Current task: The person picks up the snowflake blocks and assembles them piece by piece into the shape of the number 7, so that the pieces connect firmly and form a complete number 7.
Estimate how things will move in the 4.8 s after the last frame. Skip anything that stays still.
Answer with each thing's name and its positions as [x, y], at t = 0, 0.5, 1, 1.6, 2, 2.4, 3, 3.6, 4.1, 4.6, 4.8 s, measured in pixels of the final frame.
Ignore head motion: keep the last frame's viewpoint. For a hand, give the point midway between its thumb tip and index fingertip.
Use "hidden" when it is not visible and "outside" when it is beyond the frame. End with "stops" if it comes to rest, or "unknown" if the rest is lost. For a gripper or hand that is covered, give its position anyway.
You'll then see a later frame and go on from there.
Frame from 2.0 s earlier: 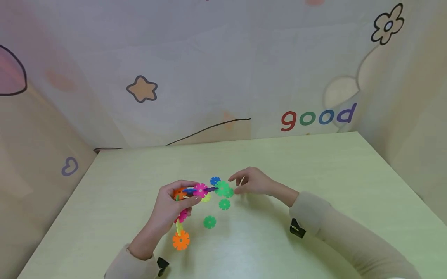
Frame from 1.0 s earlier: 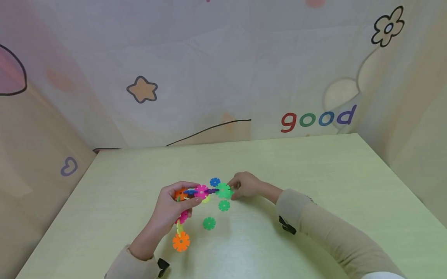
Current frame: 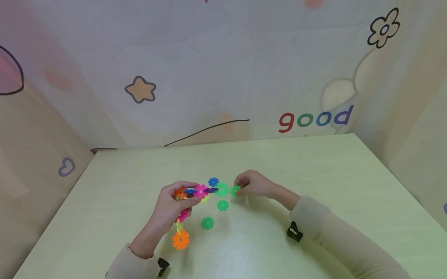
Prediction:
multicolored snowflake block assembly: [190, 197] [190, 196] [191, 195] [193, 196] [193, 196] [194, 199] [197, 198] [197, 211] [194, 219] [190, 219] [188, 219]
green snowflake block: [235, 191] [241, 188] [243, 187] [239, 187] [238, 187] [237, 191] [240, 188] [238, 191] [231, 196] [226, 195] [224, 196]
left hand: [204, 189] [204, 188] [205, 187] [208, 189] [208, 189] [209, 190] [208, 187] [212, 197] [217, 202] [212, 202] [209, 202]
right hand: [237, 189] [242, 186] [243, 185] [240, 186] [238, 188] [237, 191] [241, 186] [239, 188] [233, 193] [231, 188] [230, 181]

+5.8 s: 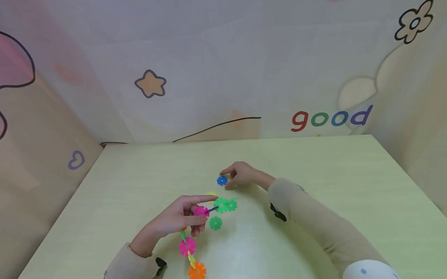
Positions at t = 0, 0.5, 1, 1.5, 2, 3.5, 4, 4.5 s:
multicolored snowflake block assembly: [193, 220] [194, 220] [195, 218] [196, 216] [198, 214] [207, 217] stops
green snowflake block: [230, 200] [231, 200] [233, 197] [234, 195] [234, 192] [241, 194] [239, 197] [238, 199]
blue snowflake block: [222, 181] [229, 178] [235, 174] [242, 177] [251, 182] [252, 188] [251, 192] [252, 196]
left hand: [216, 205] [217, 205] [218, 203] [219, 201] [220, 199] [228, 201] [230, 200] [235, 202]
right hand: [224, 178] [230, 178] [232, 173] [238, 176] [245, 181] [245, 185] [244, 189] [245, 192]

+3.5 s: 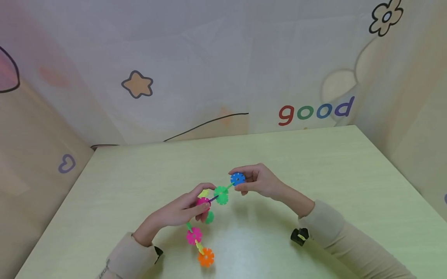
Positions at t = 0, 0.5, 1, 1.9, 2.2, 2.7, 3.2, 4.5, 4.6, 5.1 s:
multicolored snowflake block assembly: [197, 211] [197, 208] [195, 210] [193, 210] [187, 213] [176, 207] [168, 199] [170, 195] stops
green snowflake block: [229, 187] [227, 190] [227, 192] [226, 194] [220, 197] [207, 191] [196, 182] [197, 179] [198, 179] [202, 183]
blue snowflake block: [237, 179] [237, 183] [237, 186] [236, 190] [230, 192] [217, 187] [205, 177] [207, 175] [208, 175] [211, 180]
green snowflake block: [222, 199] [222, 199] [222, 199] [222, 199] [222, 199] [222, 199] [222, 199] [229, 201] [230, 200] [233, 190]
left hand: [217, 195] [219, 194] [224, 195] [221, 198] [217, 200] [204, 195] [195, 187] [197, 183] [197, 184] [201, 186]
right hand: [234, 179] [232, 183] [233, 185] [232, 188] [237, 182] [234, 183] [226, 188] [232, 195] [232, 194] [236, 185]

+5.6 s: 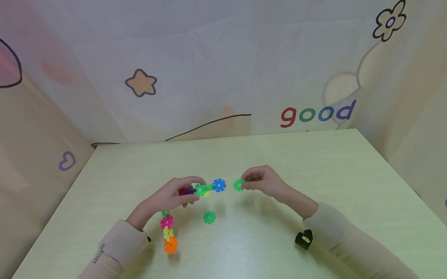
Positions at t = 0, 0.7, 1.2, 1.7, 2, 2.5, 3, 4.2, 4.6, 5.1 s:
green snowflake block: [210, 188] [213, 191] [213, 191] [212, 190] [210, 189] [204, 183] [203, 181] [203, 180] [204, 181] [210, 184]
blue snowflake block: [219, 185] [222, 189] [223, 190] [223, 188] [220, 186] [214, 179] [212, 177] [212, 177] [214, 178] [219, 181]
green snowflake block: [240, 184] [236, 185] [235, 187] [234, 184] [231, 183] [223, 176] [221, 173] [222, 173] [223, 173] [229, 177]
green snowflake block: [210, 217] [210, 217] [210, 217] [210, 217] [210, 217] [210, 217] [210, 217] [214, 216] [221, 213] [234, 204]
right hand: [242, 181] [239, 182] [238, 186] [236, 183] [237, 180] [235, 188] [226, 204] [217, 213] [220, 211] [233, 202]

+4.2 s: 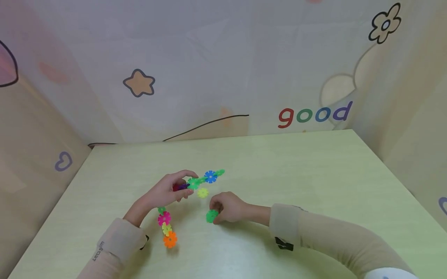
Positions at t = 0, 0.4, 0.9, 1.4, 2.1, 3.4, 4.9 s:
multicolored snowflake block assembly: [173, 195] [174, 195] [178, 198] [180, 200] [183, 203] [192, 213] [181, 213]
green snowflake block: [201, 180] [203, 181] [208, 184] [210, 186] [214, 189] [215, 195] [204, 196]
blue snowflake block: [210, 177] [212, 178] [217, 181] [219, 183] [224, 186] [224, 191] [213, 193]
green snowflake block: [220, 173] [221, 173] [227, 177] [229, 179] [234, 182] [233, 185] [223, 188]
green snowflake block: [212, 216] [219, 213] [232, 204] [243, 189] [245, 177] [242, 179] [231, 183]
left hand: [200, 183] [201, 184] [205, 187] [207, 189] [211, 191] [224, 190] [218, 189]
right hand: [215, 213] [218, 211] [231, 202] [241, 187] [243, 175] [239, 176] [236, 178]

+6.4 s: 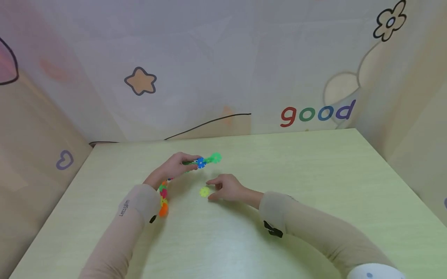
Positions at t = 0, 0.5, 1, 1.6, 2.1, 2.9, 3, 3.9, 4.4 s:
multicolored snowflake block assembly: [175, 175] [175, 174] [177, 179] [180, 186] [181, 190] [193, 193] stops
green snowflake block: [193, 163] [193, 162] [196, 169] [200, 178] [201, 181] hidden hidden hidden hidden
blue snowflake block: [200, 163] [200, 162] [203, 170] [208, 178] [209, 183] stops
green snowflake block: [208, 160] [208, 160] [212, 169] [216, 178] [218, 182] [218, 185] stops
green snowflake block: [216, 157] [215, 157] [219, 167] [224, 176] [227, 181] [228, 184] [227, 184] stops
yellow snowflake block: [205, 192] [207, 194] [226, 192] [241, 180] [239, 179] [238, 181] [237, 182] stops
left hand: [204, 160] [204, 160] [207, 167] [210, 174] [213, 178] [226, 179] [227, 183] stops
right hand: [210, 187] [209, 191] [230, 188] [245, 176] [243, 177] [241, 180] [240, 181] stops

